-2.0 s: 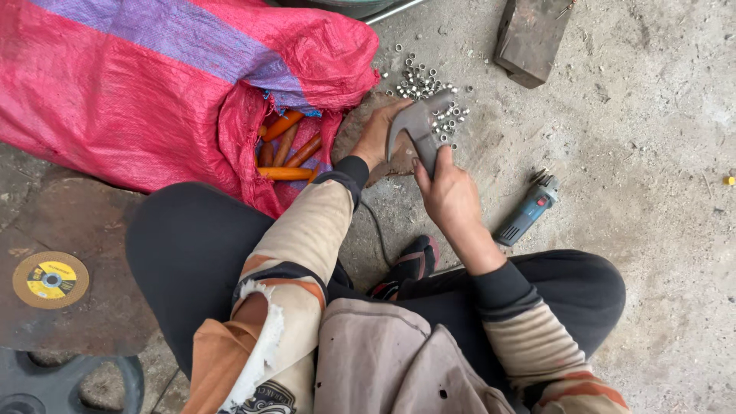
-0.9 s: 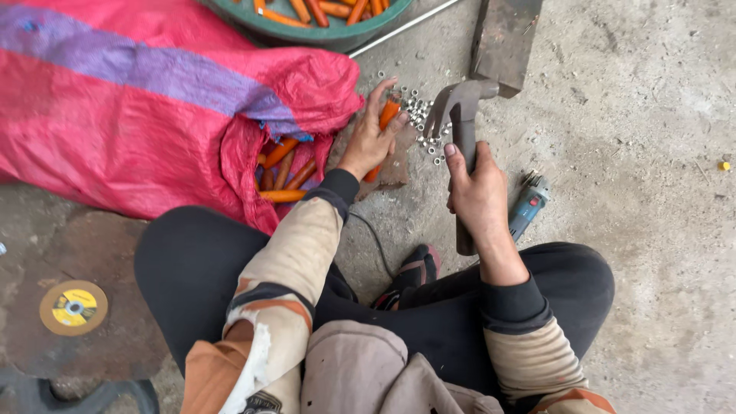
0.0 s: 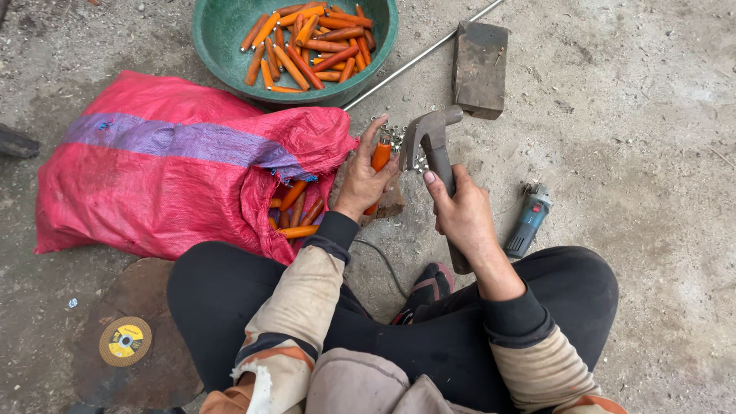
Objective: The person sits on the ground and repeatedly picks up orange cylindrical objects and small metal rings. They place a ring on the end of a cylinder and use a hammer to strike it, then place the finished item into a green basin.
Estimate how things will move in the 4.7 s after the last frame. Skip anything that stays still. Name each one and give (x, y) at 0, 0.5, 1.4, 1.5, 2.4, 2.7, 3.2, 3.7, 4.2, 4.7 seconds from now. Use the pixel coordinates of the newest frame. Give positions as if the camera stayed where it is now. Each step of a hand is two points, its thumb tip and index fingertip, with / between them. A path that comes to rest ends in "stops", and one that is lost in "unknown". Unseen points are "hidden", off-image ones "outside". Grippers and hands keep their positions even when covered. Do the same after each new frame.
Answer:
claw hammer: (442, 173) (417, 194) (431, 209) (420, 214) (385, 196) (382, 213) stops
orange wooden handle: (377, 173) (377, 182) (377, 195) (369, 197) (327, 67) stops
orange wooden handle: hidden hidden hidden hidden hidden hidden hidden (325, 172) (362, 181) (362, 191)
small metal ring: hidden hidden hidden hidden hidden hidden hidden (430, 144) (418, 208) (407, 209)
left hand: (399, 163)/(383, 120) (399, 167)/(389, 143) (350, 161)/(358, 158) (332, 173)/(344, 174) (299, 89)/(312, 104) (327, 201)/(321, 220) (313, 259)/(317, 233) (338, 180)/(321, 170) (346, 159)/(358, 167) (342, 176)/(356, 179)
right hand: (426, 175)/(438, 185) (405, 202)/(427, 198) (417, 193)/(420, 208) (406, 200)/(413, 216) (378, 217)/(396, 214) (379, 231)/(389, 242) (425, 206)/(427, 196) (425, 146)/(436, 144) (415, 218)/(425, 205) (401, 219)/(410, 207)

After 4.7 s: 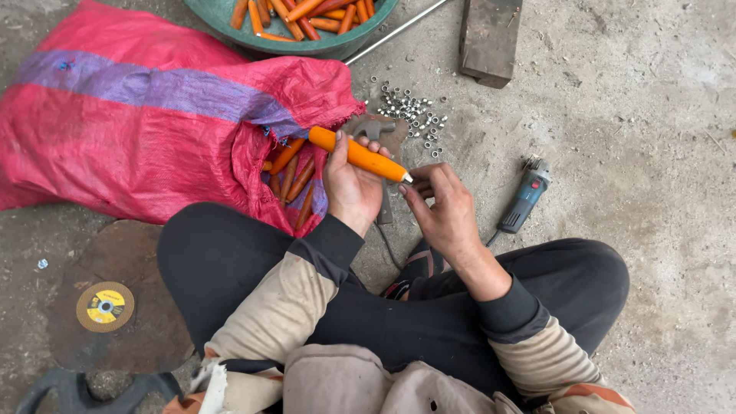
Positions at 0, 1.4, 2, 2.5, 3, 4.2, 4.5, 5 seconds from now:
claw hammer: (381, 178) (387, 160) (418, 137) (416, 141) (409, 145) (437, 146) (435, 152) (421, 159)
orange wooden handle: (358, 154) (346, 135) (377, 134) (384, 132) (381, 131) (383, 152) (388, 144) (370, 147)
small metal ring: (408, 178) (348, 121) (389, 125) (397, 123) (393, 120) (386, 108) (388, 96) (334, 108)
left hand: (335, 134)/(351, 139) (361, 141)/(354, 130) (396, 131)/(390, 129) (406, 130)/(395, 127) (405, 127)/(396, 122) (401, 127)/(376, 97) (406, 111)/(393, 88) (357, 117)/(355, 120)
right hand: (402, 190)/(413, 177) (387, 192)/(409, 173) (441, 188)/(454, 175) (434, 184)/(449, 172) (428, 186)/(445, 177) (437, 169)/(441, 174) (435, 172)/(438, 176) (413, 177)/(425, 182)

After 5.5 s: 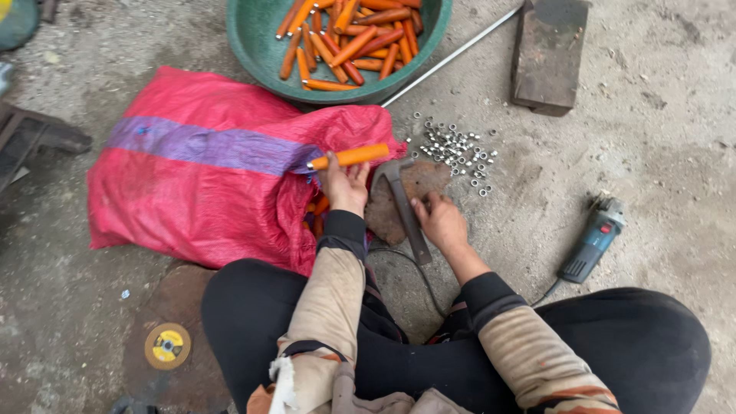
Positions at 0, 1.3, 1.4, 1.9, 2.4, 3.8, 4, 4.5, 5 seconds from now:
claw hammer: (404, 207) (404, 207) (404, 207) (404, 207) (404, 207) (404, 207) (404, 207) (404, 207) (429, 204)
orange wooden handle: (351, 156) hidden hidden (354, 33) stops
orange wooden handle: hidden (331, 229) (330, 225) (339, 200) (368, 216) (434, 225) (434, 226) (377, 182) (354, 175)
small metal ring: hidden hidden hidden hidden (441, 200) (477, 212) (471, 215) (379, 165) (349, 161)
left hand: (329, 155)/(330, 154) (330, 247)/(320, 234) (334, 237)/(322, 223) (347, 200)/(345, 203) (377, 239)/(368, 232) (433, 243)/(422, 224) (432, 246)/(422, 225) (392, 186)/(384, 176) (373, 170)/(368, 170)
right hand: (416, 203)/(428, 203) (429, 218)/(426, 198) (429, 217)/(427, 197) (440, 197)/(443, 197) (431, 210)/(435, 201) (479, 222)/(476, 203) (473, 225)/(470, 208) (409, 229)/(423, 205) (434, 206)/(439, 211)

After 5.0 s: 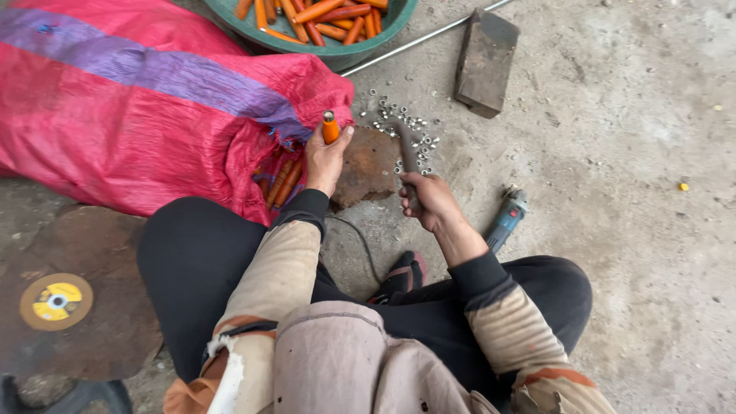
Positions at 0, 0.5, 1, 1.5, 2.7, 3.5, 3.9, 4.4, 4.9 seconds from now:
claw hammer: (409, 164) (523, 131) (416, 155) (422, 160) (446, 159) (409, 177) (430, 158) (429, 143) (422, 148)
orange wooden handle: (330, 130) (372, 149) (374, 150) (380, 148) (369, 139) (366, 149) (365, 153) hidden hidden
small metal ring: (329, 115) (376, 141) hidden hidden (374, 131) hidden hidden hidden hidden
left hand: (351, 129)/(345, 129) (389, 152)/(382, 151) (392, 155)/(385, 145) (395, 154)/(388, 136) (388, 146)/(375, 143) (387, 155)/(380, 149) (387, 158)/(380, 154) (370, 156)/(360, 154) (373, 155)/(364, 150)
right hand: (404, 175)/(405, 181) (504, 187)/(503, 169) (420, 196)/(437, 196) (420, 205)/(437, 205) (433, 184)/(440, 188) (392, 196)/(415, 196) (404, 191)/(421, 191) (405, 185)/(422, 181) (400, 186)/(418, 185)

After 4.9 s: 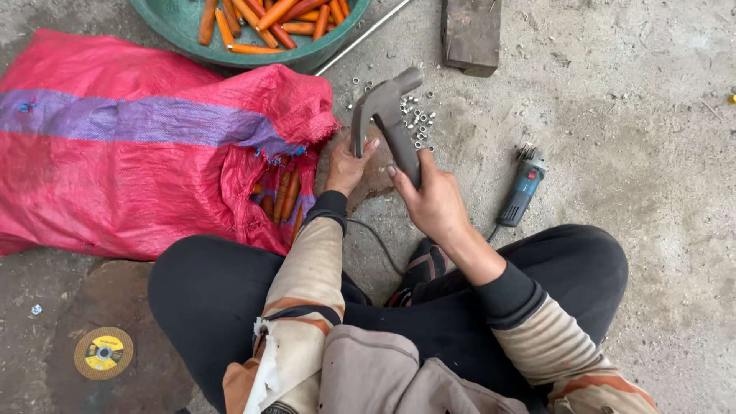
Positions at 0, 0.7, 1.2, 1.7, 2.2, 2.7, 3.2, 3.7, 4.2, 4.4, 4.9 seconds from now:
claw hammer: (399, 140) (462, 164) (443, 174) (385, 202) (361, 196) (358, 214) (355, 211) (364, 204) (361, 205) (360, 205) (351, 208)
orange wooden handle: hidden (354, 158) (355, 146) (307, 72) (283, 37) hidden hidden hidden hidden hidden hidden
small metal ring: hidden (350, 107) (342, 93) (264, 65) hidden hidden hidden hidden hidden hidden hidden
pink woven sack with purple stripe: (144, 149) (144, 149) (144, 149) (144, 149) (144, 149) (171, 179) (143, 194) (203, 200) (158, 203) stops
left hand: (374, 148)/(365, 145) (366, 131)/(353, 128) (342, 121)/(355, 114) (273, 62)/(295, 64) (264, 218)/(261, 217) (187, 207)/(164, 196) (179, 187)/(156, 181) (223, 182)/(204, 175) (210, 202)/(193, 194) (208, 209)/(193, 200) (212, 231)/(199, 220)
right hand: (395, 178)/(415, 172) (432, 159)/(434, 170) (415, 174)/(422, 181) (373, 210)/(388, 203) (352, 219)/(365, 205) (345, 219)/(358, 218) (346, 219)/(361, 222) (358, 216)/(375, 221) (353, 217)/(370, 222) (351, 218)/(368, 221) (395, 169)/(397, 177)

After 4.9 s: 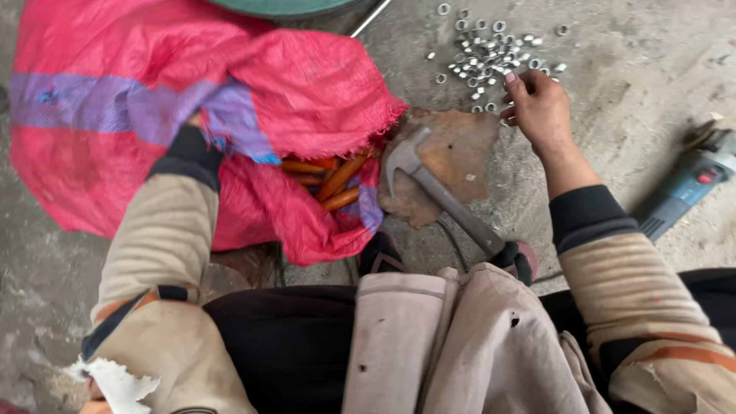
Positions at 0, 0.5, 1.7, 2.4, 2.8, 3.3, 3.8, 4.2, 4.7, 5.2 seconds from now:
brownish-orange wooden handle: hidden hidden (292, 259) (460, 307) (462, 316) (407, 227) (391, 201) (388, 195) (454, 231) (460, 283)
small metal ring: hidden hidden (524, 33) (546, 328) (512, 365) hidden hidden hidden hidden hidden
small metal ring: hidden hidden hidden hidden hidden hidden hidden (534, 78) (511, 228) (535, 293)
pink woven sack with purple stripe: (190, 121) (188, 127) (164, 160) stops
left hand: (263, 144)/(247, 129) (285, 182)/(277, 166) (242, 220)/(269, 192) (491, 322)/(466, 293) (477, 333)/(464, 307) (430, 238)/(398, 221) (413, 209)/(388, 197) (410, 199)/(382, 194) (475, 249)/(456, 216) (494, 300)/(474, 276)
right hand: (509, 79)/(510, 88) (485, 69)/(493, 38) (530, 29)/(525, 18) (555, 343)/(557, 316) (518, 369)/(521, 360) (577, 111)/(574, 105) (522, 94)/(526, 80) (524, 75)/(535, 65) (521, 249)/(516, 215) (530, 311)/(539, 284)

